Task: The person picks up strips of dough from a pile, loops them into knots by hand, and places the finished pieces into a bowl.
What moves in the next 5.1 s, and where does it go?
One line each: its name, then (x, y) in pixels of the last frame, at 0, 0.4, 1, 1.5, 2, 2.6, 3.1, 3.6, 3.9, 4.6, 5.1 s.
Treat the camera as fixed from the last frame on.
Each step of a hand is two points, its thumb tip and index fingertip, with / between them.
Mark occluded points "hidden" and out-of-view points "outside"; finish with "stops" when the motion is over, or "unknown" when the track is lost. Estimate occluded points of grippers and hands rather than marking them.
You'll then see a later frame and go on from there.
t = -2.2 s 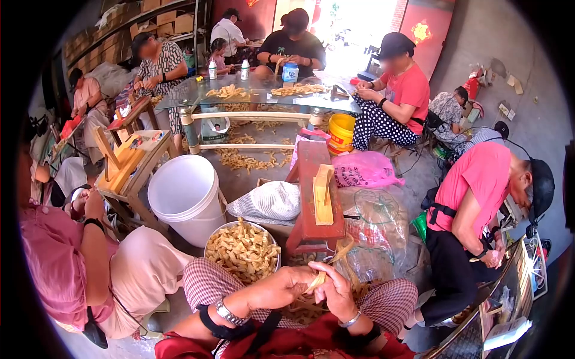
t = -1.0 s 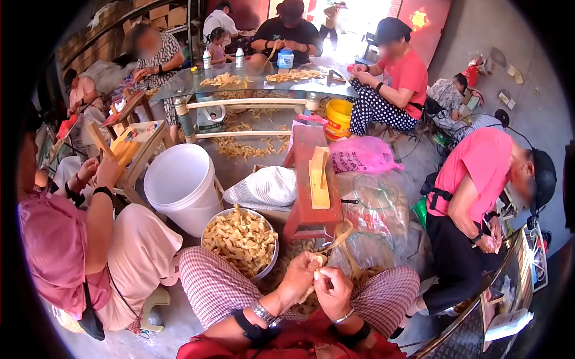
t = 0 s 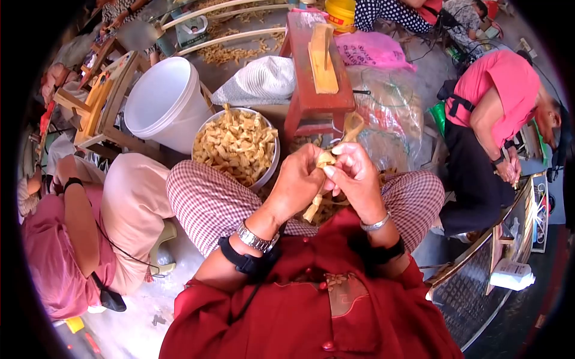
long yellow dough strip: (326, 160) (326, 170) (329, 166) (327, 177) (338, 180) (348, 176) (343, 173) (336, 148) (332, 76) (338, 83) (347, 119)
left hand: (324, 169)/(329, 162) (324, 174)/(325, 167) (322, 175)/(318, 162) (322, 174)/(319, 167) (330, 187)/(339, 170) (332, 190)/(338, 147) (325, 179)/(328, 151) (323, 142)/(323, 134) (319, 63)/(317, 72) (309, 66)/(308, 68) (309, 132)/(311, 127)
right hand: (329, 168)/(334, 154) (327, 173)/(328, 164) (329, 165)/(333, 158) (338, 167)/(329, 169) (350, 163)/(346, 169) (367, 160)/(347, 166) (333, 171)/(332, 173) (351, 136)/(346, 139) (352, 70)/(347, 74) (351, 73)/(349, 81) (371, 129)/(370, 132)

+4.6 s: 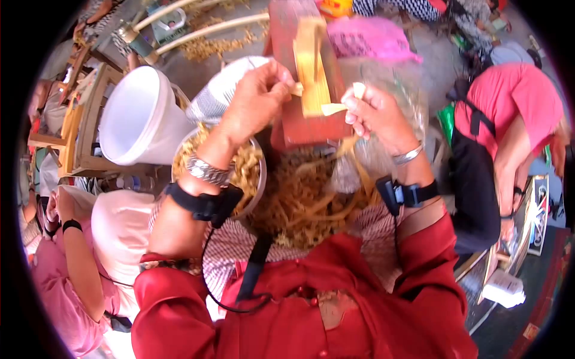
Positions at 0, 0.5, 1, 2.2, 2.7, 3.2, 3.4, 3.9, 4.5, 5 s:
long yellow dough strip: (331, 109) (342, 151) (325, 154) hidden hidden hidden hidden hidden hidden hidden
long yellow dough strip: hidden hidden hidden (331, 177) (340, 190) (375, 183) (395, 175) (404, 164) (352, 203) (357, 222)
long yellow dough strip: hidden hidden hidden hidden hidden (352, 198) (341, 198) (400, 211) (389, 218) hidden
left hand: (292, 85)/(290, 88) (295, 169)/(296, 164) (296, 176)/(298, 167) (324, 186)/(326, 172) (335, 192)/(334, 187) (344, 185)/(347, 185) (333, 186)/(338, 184) (381, 213)/(390, 200) (346, 190)/(355, 198) (353, 216)/(341, 226)
right hand: (349, 96)/(346, 104) (371, 138)/(369, 142) (367, 169)/(363, 168) (334, 182)/(331, 187) (346, 192)/(341, 194) (381, 177)/(369, 176) (421, 161)/(409, 157) (492, 119)/(479, 107) (356, 226)/(337, 225) (371, 208)/(362, 194)

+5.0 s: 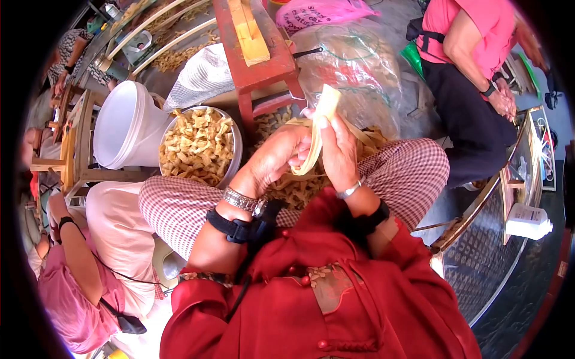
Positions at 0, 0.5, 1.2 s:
long yellow dough strip: (317, 139) (308, 127) (294, 85)
left hand: (311, 134)/(300, 146) (298, 118)/(297, 108) (301, 83)/(301, 58)
right hand: (325, 118)/(314, 111) (305, 105)/(310, 126) (306, 64)/(298, 77)

